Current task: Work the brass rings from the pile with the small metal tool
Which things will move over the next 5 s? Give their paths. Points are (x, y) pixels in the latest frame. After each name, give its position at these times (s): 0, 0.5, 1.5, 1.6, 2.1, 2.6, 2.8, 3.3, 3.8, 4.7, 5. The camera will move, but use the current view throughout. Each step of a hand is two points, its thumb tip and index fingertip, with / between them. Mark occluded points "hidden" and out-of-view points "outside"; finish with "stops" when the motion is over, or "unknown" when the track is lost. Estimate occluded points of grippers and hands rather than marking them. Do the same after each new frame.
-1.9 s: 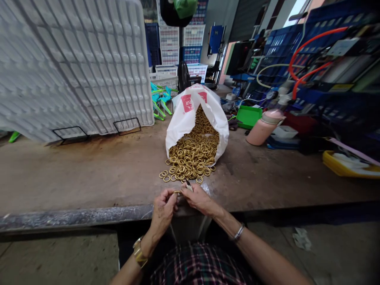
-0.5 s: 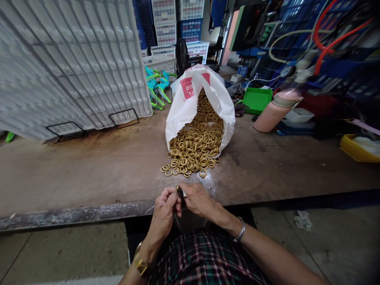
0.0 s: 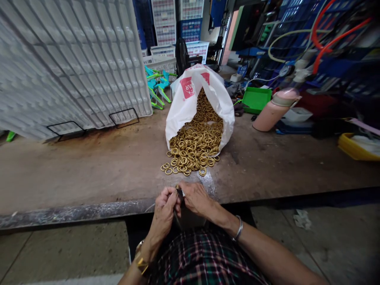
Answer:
small metal knife: (181, 194) (171, 179) (183, 179) (185, 178) (184, 179) (181, 187) (179, 189) (177, 185) (166, 170) (165, 168) (187, 167)
brass ring: (178, 189) (171, 195) hidden hidden hidden hidden hidden hidden hidden hidden hidden
brass ring: hidden hidden (173, 184) (174, 185) (175, 186) (174, 187) (174, 188) (174, 194) (166, 197) hidden hidden
left hand: (176, 191)/(178, 198) (170, 194)/(174, 200) (172, 183)/(172, 182) (173, 183)/(174, 186) (174, 186)/(176, 190) (172, 187)/(174, 193) (172, 188)/(174, 193) (175, 194)/(176, 203) (165, 193)/(166, 196) unknown
right hand: (185, 194)/(180, 192) (177, 178)/(172, 174) (176, 182)/(177, 186) (176, 182)/(178, 186) (176, 181)/(179, 186) (181, 188)/(177, 188) (182, 193)/(176, 190) (181, 188)/(177, 185) (170, 170)/(168, 168) (170, 170)/(167, 166) (177, 171)/(180, 173)

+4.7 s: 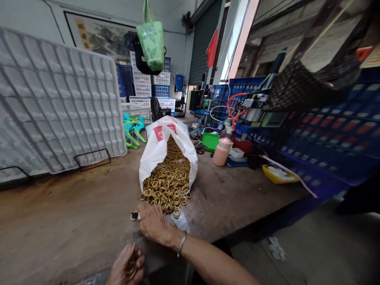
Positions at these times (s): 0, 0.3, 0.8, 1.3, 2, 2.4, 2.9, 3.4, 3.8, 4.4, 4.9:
small metal knife: (137, 215) (160, 210) (162, 220) (156, 226) (157, 225) (150, 243) (149, 244) (148, 242) (148, 231) (132, 218) (148, 225)
brass ring: hidden (149, 218) (149, 232) (146, 239) (146, 240) (144, 241) (144, 242) (143, 242) (150, 252) hidden hidden
brass ring: (134, 216) (134, 216) (134, 216) (134, 216) (134, 216) (134, 216) (134, 216) (134, 216) (134, 216) (134, 211) (135, 235)
right hand: (143, 218)/(140, 213) (151, 218)/(153, 220) (152, 226)/(154, 229) (148, 228)/(149, 237) (149, 227)/(149, 239) (154, 244)/(149, 244) (154, 244)/(149, 242) (153, 246)/(150, 241) (154, 237)/(150, 232) (136, 218)/(135, 214) (141, 225)/(140, 228)

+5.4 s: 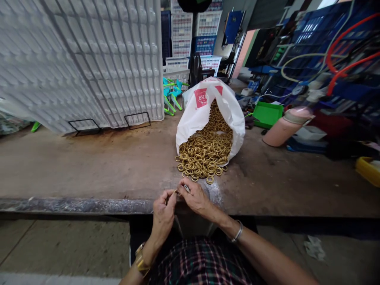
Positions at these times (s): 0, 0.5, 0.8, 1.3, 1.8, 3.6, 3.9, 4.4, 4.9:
small metal knife: (187, 188) (190, 188) (193, 188) (192, 188) (186, 194) (183, 182) (184, 186) stops
brass ring: (178, 191) (182, 192) (185, 193) (184, 191) (185, 189) hidden hidden hidden hidden
left hand: (178, 192)/(179, 196) (181, 194)/(181, 199) (184, 194)/(183, 200) (183, 192)/(182, 199) (182, 190)/(182, 197) (190, 228)/(192, 225) (169, 185)/(172, 190) (179, 158)/(179, 156) (177, 163)/(176, 162)
right hand: (179, 186)/(178, 190) (182, 188)/(183, 195) (185, 186)/(187, 195) (184, 186)/(184, 193) (189, 198)/(184, 196) (190, 182)/(185, 180) (190, 185)/(185, 184) (190, 188)/(185, 185) (189, 188)/(185, 184)

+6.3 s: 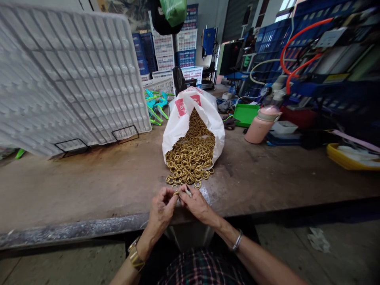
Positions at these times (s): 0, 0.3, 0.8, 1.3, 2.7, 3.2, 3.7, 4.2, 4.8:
small metal knife: (188, 192) (188, 194) (189, 192) (186, 191) (173, 192) (186, 186) (181, 192) stops
brass ring: (177, 193) (177, 196) (180, 196) (176, 196) (162, 202) hidden hidden hidden hidden
brass ring: (175, 187) (175, 187) (175, 187) (175, 187) (176, 190) (174, 192) (172, 195) (172, 197) (171, 198)
left hand: (177, 195)/(176, 196) (176, 199)/(176, 202) (181, 198)/(180, 203) (175, 197)/(176, 203) (162, 202)/(163, 198) (167, 194)/(167, 191) (172, 196)/(172, 201) (171, 198)/(173, 205) (169, 200)/(169, 206)
right hand: (179, 192)/(180, 198) (179, 194)/(180, 199) (180, 191)/(182, 197) (181, 189)/(178, 195) (179, 192)/(176, 189) (177, 187)/(179, 193) (173, 193)/(177, 197) (173, 196)/(174, 199) (176, 193)/(173, 197)

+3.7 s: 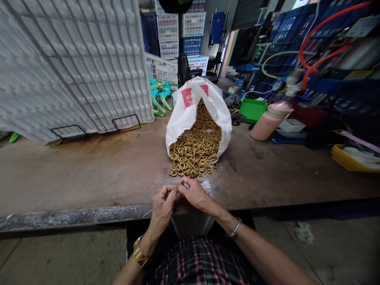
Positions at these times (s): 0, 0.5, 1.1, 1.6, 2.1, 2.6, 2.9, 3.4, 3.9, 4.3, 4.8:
small metal knife: (186, 184) (185, 186) (187, 186) (178, 196) (174, 184) (172, 173) (179, 172) (187, 179) (184, 186) (184, 184) (179, 194)
brass ring: (177, 188) (176, 190) (176, 191) (174, 192) (169, 196) (161, 199) hidden hidden hidden hidden hidden
brass ring: hidden hidden hidden hidden hidden hidden (177, 167) (177, 187) (176, 191) stops
left hand: (177, 189)/(176, 194) (176, 191)/(177, 197) (174, 192)/(173, 198) (174, 193)/(173, 199) (168, 198)/(168, 205) (161, 196)/(163, 192) (163, 190)/(163, 195) (173, 190)/(176, 187) (175, 189)/(176, 193) (173, 191)/(175, 199) (171, 191)/(173, 198)
right hand: (177, 185)/(181, 190) (178, 188)/(178, 191) (180, 186)/(177, 189) (182, 198)/(177, 197) (181, 187)/(176, 183) (178, 171)/(175, 171) (180, 174)/(177, 174) (179, 185)/(178, 183) (176, 185)/(178, 191) (175, 184)/(179, 193) (180, 196)/(175, 195)

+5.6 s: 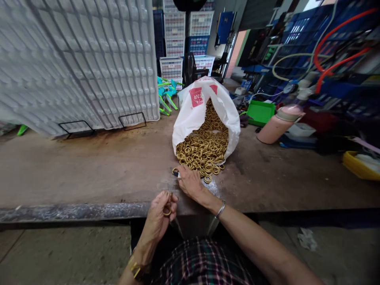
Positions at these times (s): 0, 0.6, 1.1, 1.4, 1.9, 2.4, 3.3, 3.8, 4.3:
small metal knife: (178, 174) (176, 173) (189, 183) (189, 185) (189, 185) (184, 192) (180, 177) (182, 174) (189, 182)
brass ring: (175, 171) (172, 175) (178, 187) (180, 190) (179, 190) (178, 190) (175, 198) hidden hidden
brass ring: hidden hidden hidden hidden hidden hidden hidden (185, 170) (177, 186)
left hand: (169, 192)/(171, 198) (166, 191)/(164, 192) (177, 188)/(177, 193) (181, 189)/(181, 192) (180, 190)/(180, 196) (177, 190)/(176, 196) (173, 193)/(175, 200) (168, 189)/(169, 195) (175, 185)/(175, 188)
right hand: (181, 178)/(178, 172) (176, 175)/(174, 175) (181, 184)/(182, 192) (181, 185)/(182, 191) (181, 185)/(183, 193) (185, 194)/(180, 193) (186, 179)/(181, 173) (187, 175)/(183, 173) (180, 181)/(183, 190)

